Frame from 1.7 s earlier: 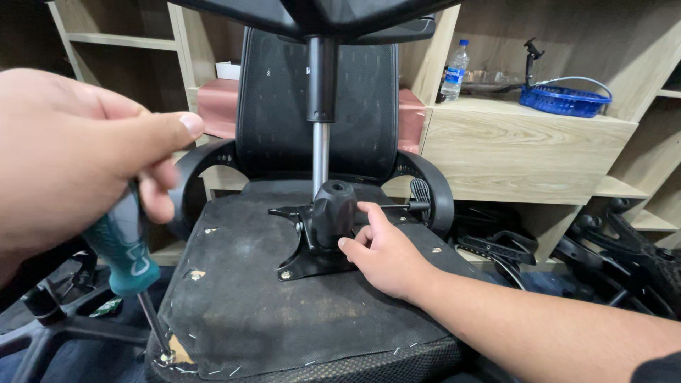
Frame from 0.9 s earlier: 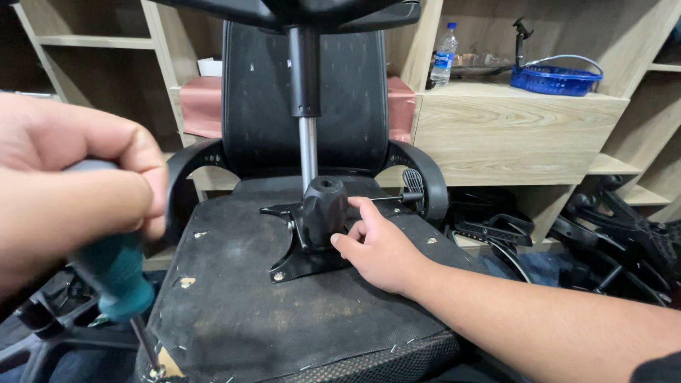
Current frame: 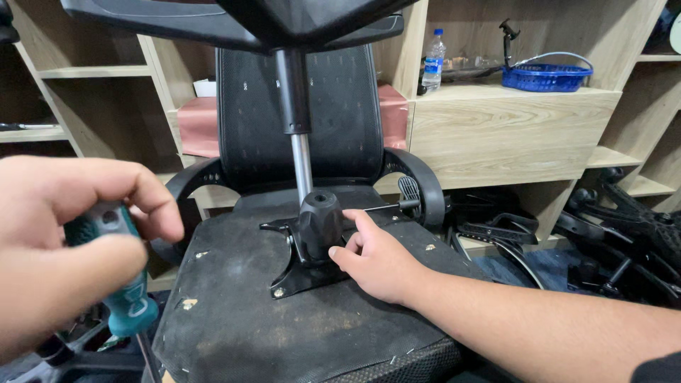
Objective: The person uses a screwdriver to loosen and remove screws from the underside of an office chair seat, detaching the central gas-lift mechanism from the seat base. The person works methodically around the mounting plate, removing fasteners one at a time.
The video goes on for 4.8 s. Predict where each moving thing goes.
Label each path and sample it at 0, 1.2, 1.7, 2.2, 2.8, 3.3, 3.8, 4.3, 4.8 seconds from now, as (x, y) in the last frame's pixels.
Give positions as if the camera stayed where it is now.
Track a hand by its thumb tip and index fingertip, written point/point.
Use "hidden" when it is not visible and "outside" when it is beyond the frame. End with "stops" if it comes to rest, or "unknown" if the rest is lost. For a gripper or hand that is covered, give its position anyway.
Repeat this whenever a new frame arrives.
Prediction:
teal and grey screwdriver: (128, 298) (81, 318) (128, 305) (109, 320) (103, 301) (79, 307) (93, 315) (100, 312) (97, 328)
left hand: (139, 258)/(144, 233) (134, 220)/(93, 248) (157, 241)/(144, 224) (119, 235)/(103, 251) (131, 223)/(129, 219) (53, 251)/(77, 228) (99, 254)/(88, 231) (137, 216)/(97, 248) (166, 223)/(102, 267)

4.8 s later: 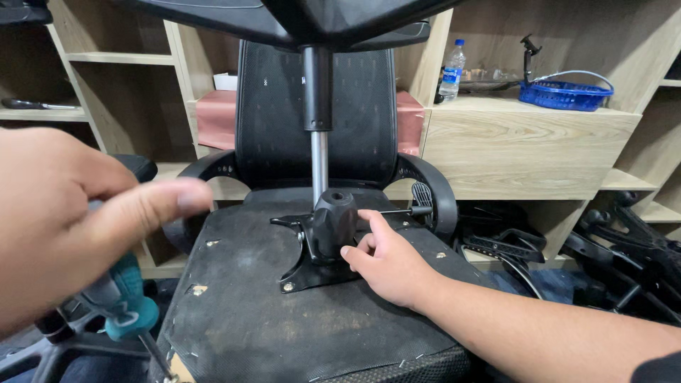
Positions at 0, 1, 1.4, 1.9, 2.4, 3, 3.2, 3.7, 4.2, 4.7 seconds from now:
teal and grey screwdriver: (122, 300) (138, 299) (112, 292) (137, 286) (131, 280) (145, 274) (147, 281) (161, 280) (146, 276) (165, 276)
left hand: (193, 203)/(129, 241) (187, 207)/(185, 226) (135, 240)/(122, 224) (182, 165)/(196, 181) (119, 234)/(160, 193) (174, 161)/(159, 204) (198, 188)/(175, 202) (193, 209)/(216, 189) (187, 152)/(210, 151) (189, 215)/(178, 202)

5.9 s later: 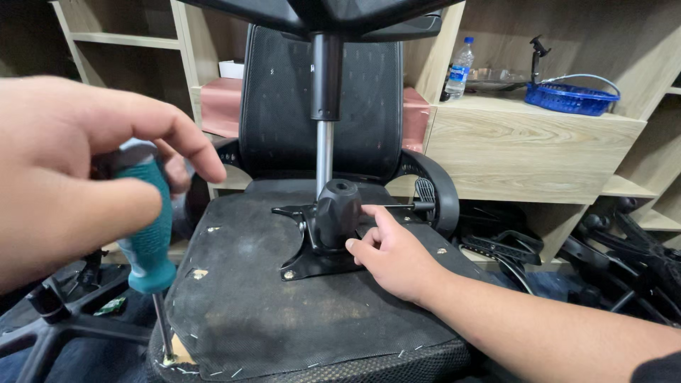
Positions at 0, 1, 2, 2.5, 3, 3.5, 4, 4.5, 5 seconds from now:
teal and grey screwdriver: (148, 253) (150, 266) (134, 253) (130, 269) (119, 259) (134, 261) (121, 266) (135, 259) (129, 267)
left hand: (146, 208)/(193, 175) (173, 222)/(200, 190) (154, 175)/(140, 186) (188, 155)/(197, 158) (165, 182)/(123, 186) (195, 154)/(165, 205) (160, 177)/(138, 195) (215, 134)/(217, 150) (168, 199)/(162, 161)

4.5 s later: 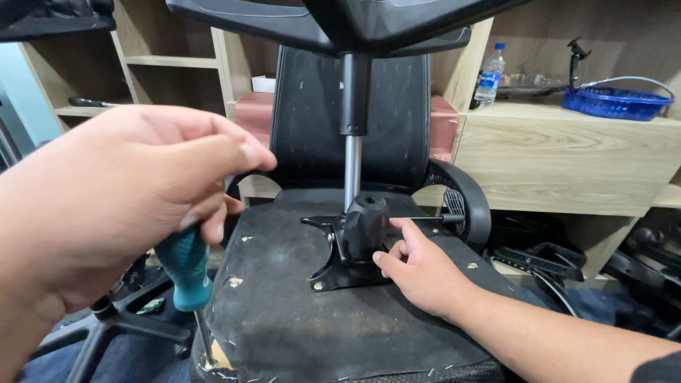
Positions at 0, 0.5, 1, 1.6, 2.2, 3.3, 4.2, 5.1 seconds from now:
teal and grey screwdriver: (187, 271) (180, 278) (211, 284) (188, 262) (189, 281) (202, 280) (206, 272) (197, 261)
left hand: (257, 157)/(258, 170) (214, 216)/(208, 181) (271, 176)/(261, 191) (206, 205)/(176, 212) (211, 138)/(187, 207) (252, 195)/(249, 206) (217, 195)/(223, 199) (210, 209)/(227, 200)

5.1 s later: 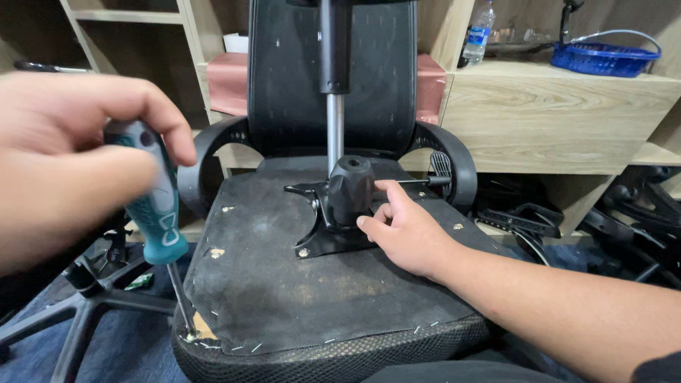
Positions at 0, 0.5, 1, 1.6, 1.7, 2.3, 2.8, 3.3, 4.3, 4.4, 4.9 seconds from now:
teal and grey screwdriver: (159, 226) (148, 226) (121, 229) (140, 237) (147, 242) (145, 235) (131, 231) (190, 236) hidden hidden (446, 124)
left hand: (170, 167)/(191, 158) (157, 183)/(145, 167) (159, 173)/(105, 156) (181, 179)/(139, 175) (171, 191)/(162, 171) (159, 172)/(155, 164) (175, 169)/(123, 166) (225, 156)/(215, 179) (363, 180)/(394, 118) (383, 205)/(433, 139) (436, 155)/(393, 92)
right hand: (362, 222)/(375, 186) (362, 222)/(376, 187) (362, 221)/(375, 186) (363, 224)/(376, 188) (363, 224)/(376, 188) (364, 224)/(376, 188) (364, 224)/(377, 188) (362, 223)/(373, 188) (356, 232)/(367, 176) (350, 266)/(370, 194) (404, 178)/(398, 149)

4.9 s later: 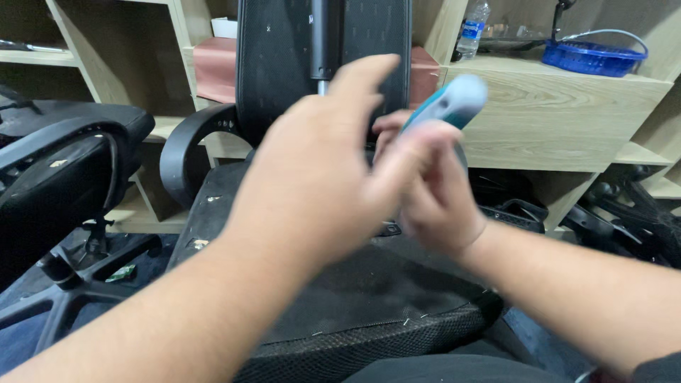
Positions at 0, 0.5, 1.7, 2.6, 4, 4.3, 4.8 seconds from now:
teal and grey screwdriver: (438, 115) (431, 120) (366, 166) (356, 187) (361, 167) (365, 162) (340, 120)
left hand: (428, 146)/(384, 79) (341, 254)/(304, 221) (402, 322)/(351, 270) (402, 322)/(353, 275) (362, 190)/(369, 123) (361, 177)/(397, 146) (340, 139)/(353, 95)
right hand: (394, 171)/(388, 141) (414, 134)/(423, 106) (361, 176)/(372, 138) (348, 198)/(358, 177) (346, 210)/(340, 151) (347, 213)/(353, 207) (351, 194)/(349, 145)

